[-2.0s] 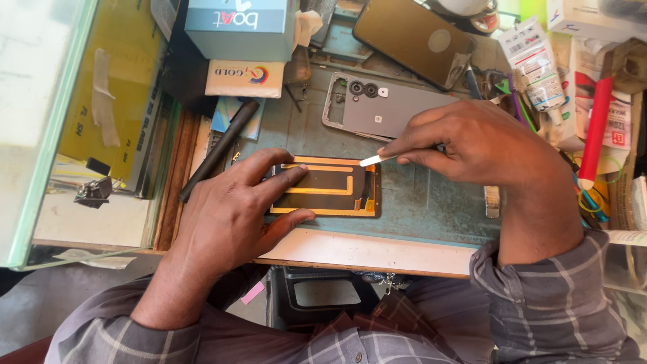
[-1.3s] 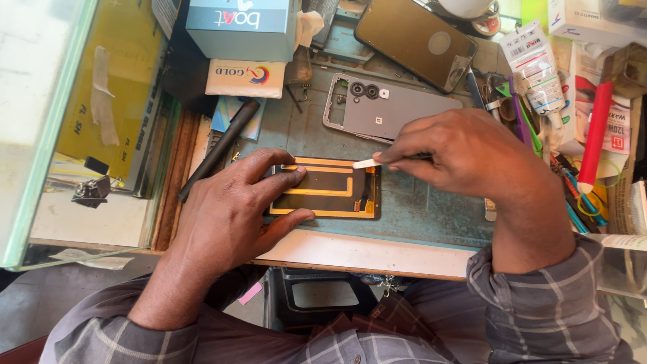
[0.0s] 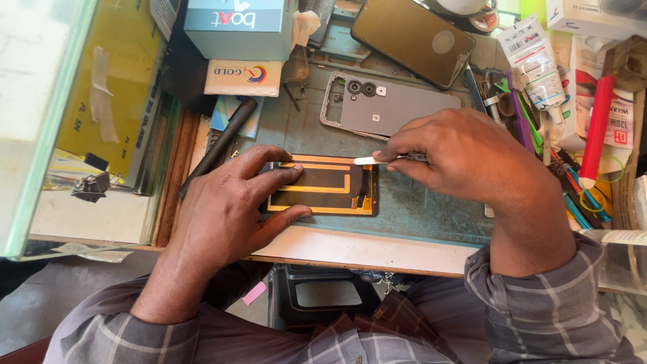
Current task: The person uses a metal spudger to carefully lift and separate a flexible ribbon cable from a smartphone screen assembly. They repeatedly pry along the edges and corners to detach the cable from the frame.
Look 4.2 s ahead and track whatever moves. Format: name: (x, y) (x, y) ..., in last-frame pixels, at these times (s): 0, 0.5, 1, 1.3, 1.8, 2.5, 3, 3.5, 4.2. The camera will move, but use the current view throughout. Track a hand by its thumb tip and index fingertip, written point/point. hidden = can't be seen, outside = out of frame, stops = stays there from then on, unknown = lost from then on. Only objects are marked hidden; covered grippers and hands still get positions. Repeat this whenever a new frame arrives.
metal tweezers: (400, 158) (402, 155) (402, 154) (403, 156) (402, 155) (393, 155) (359, 163) (345, 155) (356, 144)
left hand: (304, 211)/(296, 172) (304, 211)/(296, 172) (304, 212)/(295, 174) (304, 212)/(298, 175) (305, 213)/(298, 175) (302, 213)/(296, 175) (296, 202)/(291, 151) (282, 167)/(275, 167) (276, 203)/(260, 186)
right hand: (399, 172)/(392, 159) (398, 171)/(390, 156) (397, 170)/(390, 154) (400, 170)/(393, 157) (396, 169)/(387, 156) (388, 171)/(377, 154) (355, 177)/(341, 162) (346, 166)/(328, 146) (357, 155)/(342, 140)

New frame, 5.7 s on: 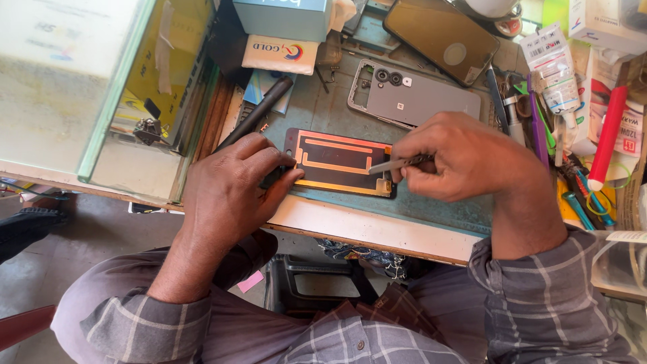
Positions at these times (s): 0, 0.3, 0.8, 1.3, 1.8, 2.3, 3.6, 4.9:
metal tweezers: (412, 161) (414, 154) (420, 140) (418, 142) (410, 140) (420, 127) (396, 150) (384, 172)
right hand: (412, 176)/(401, 171) (410, 170)/(412, 167) (406, 160)/(393, 138) (409, 160)/(401, 144) (394, 159)/(394, 143) (392, 146)/(403, 129) (370, 161)/(366, 144) (363, 182)/(353, 174)

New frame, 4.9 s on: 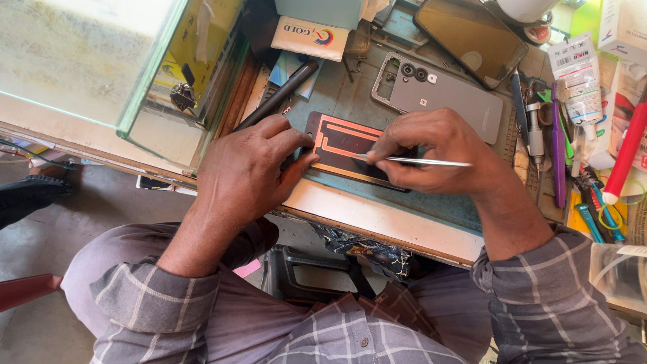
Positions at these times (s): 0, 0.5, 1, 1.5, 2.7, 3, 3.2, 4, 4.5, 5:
metal tweezers: (410, 161) (404, 156) (439, 115) (457, 98) (485, 89) (462, 96) (467, 94) (439, 97) (458, 83) (434, 108)
black phone screen assembly with copper strips: (356, 151) (356, 149) (369, 142) (368, 156) (359, 144) stops
left hand: (315, 158)/(303, 146) (313, 155)/(303, 144) (323, 145)/(310, 132) (368, 160)/(355, 146) (359, 171)/(372, 122) (357, 178)/(369, 127) stops
right hand: (387, 169)/(379, 161) (386, 166)/(375, 155) (421, 118)/(419, 109) (440, 104)/(447, 84) (456, 111)/(449, 99) (439, 115)/(426, 108) (446, 109)/(433, 110) (428, 109)/(437, 79) (442, 97)/(463, 66) (420, 121)/(434, 90)

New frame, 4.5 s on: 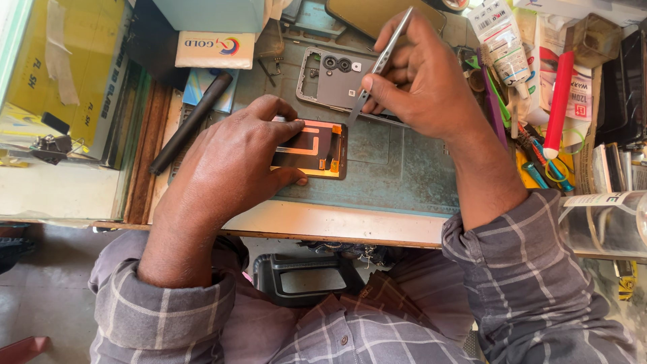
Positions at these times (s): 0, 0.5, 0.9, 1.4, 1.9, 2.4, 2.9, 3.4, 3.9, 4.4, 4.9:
metal tweezers: (380, 65) (362, 95) (372, 83) (370, 91) (371, 131) (392, 88) (399, 79) (398, 78) (409, 72) (378, 73) (369, 82)
left hand: (298, 178)/(299, 127) (299, 179)/(298, 127) (298, 180)/(298, 127) (300, 178)/(299, 128) (301, 176)/(301, 125) (370, 184)/(363, 184) (376, 207)/(370, 200) (387, 284)/(366, 254) (372, 146)/(352, 155) (322, 170)/(296, 165) (316, 166)/(296, 162)
right hand: (368, 82)/(381, 46) (351, 110)/(359, 76) (358, 99)/(370, 67) (357, 108)/(364, 79) (369, 147)/(365, 124) (377, 107)/(385, 87) (381, 97)/(385, 75) (383, 103)/(382, 83) (404, 83)/(403, 77) (369, 79)/(373, 69) (359, 90)/(363, 78)

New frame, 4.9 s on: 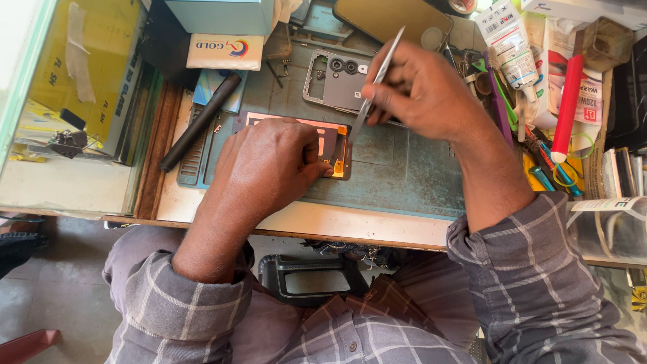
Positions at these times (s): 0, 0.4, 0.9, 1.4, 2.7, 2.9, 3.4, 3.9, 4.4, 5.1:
metal tweezers: (376, 84) (372, 88) (369, 92) (374, 87) (364, 101) (356, 106) (356, 106) (357, 103) (366, 93) (364, 99)
right hand: (366, 92)/(370, 80) (365, 92)/(368, 83) (363, 99)/(362, 87) (362, 95)/(362, 86) (351, 109)/(356, 96) (341, 115)/(343, 99) (340, 113)/(347, 99) (343, 108)/(346, 93) (353, 96)/(359, 81) (350, 105)/(357, 98)

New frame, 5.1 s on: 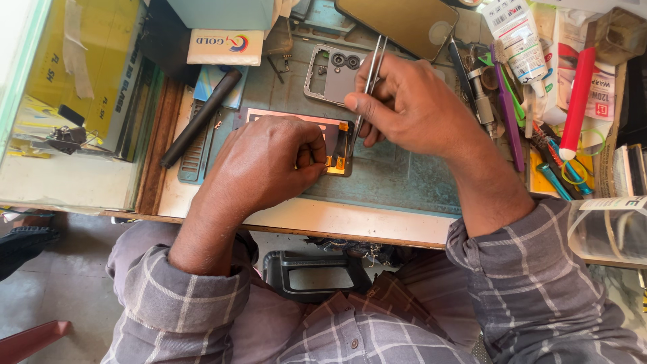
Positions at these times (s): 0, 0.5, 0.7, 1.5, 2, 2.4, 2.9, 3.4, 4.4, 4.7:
metal tweezers: (366, 95) (361, 109) (358, 115) (357, 126) (341, 145) (345, 141) (353, 144) (346, 150) (308, 168) (313, 163)
black phone screen assembly with copper strips: (296, 142) (294, 142) (293, 144) (288, 144) (285, 144) (286, 142) (306, 153) (304, 155) (290, 149) (294, 148)
left hand: (315, 166)/(311, 160) (314, 168)/(308, 159) (315, 166)/(310, 159) (256, 143)/(244, 121) (253, 149)/(236, 108) (253, 151)/(236, 110) (277, 162)/(267, 122) (266, 163)/(267, 121) (244, 159)/(265, 120) (244, 158)/(269, 118)
right hand: (351, 101)/(358, 95) (353, 119)/(353, 107) (353, 123)/(352, 110) (346, 146)/(345, 137) (323, 167)/(322, 156) (326, 159)/(329, 143) (344, 168)/(341, 153) (329, 169)/(330, 157) (294, 185)/(286, 173) (299, 179)/(291, 168)

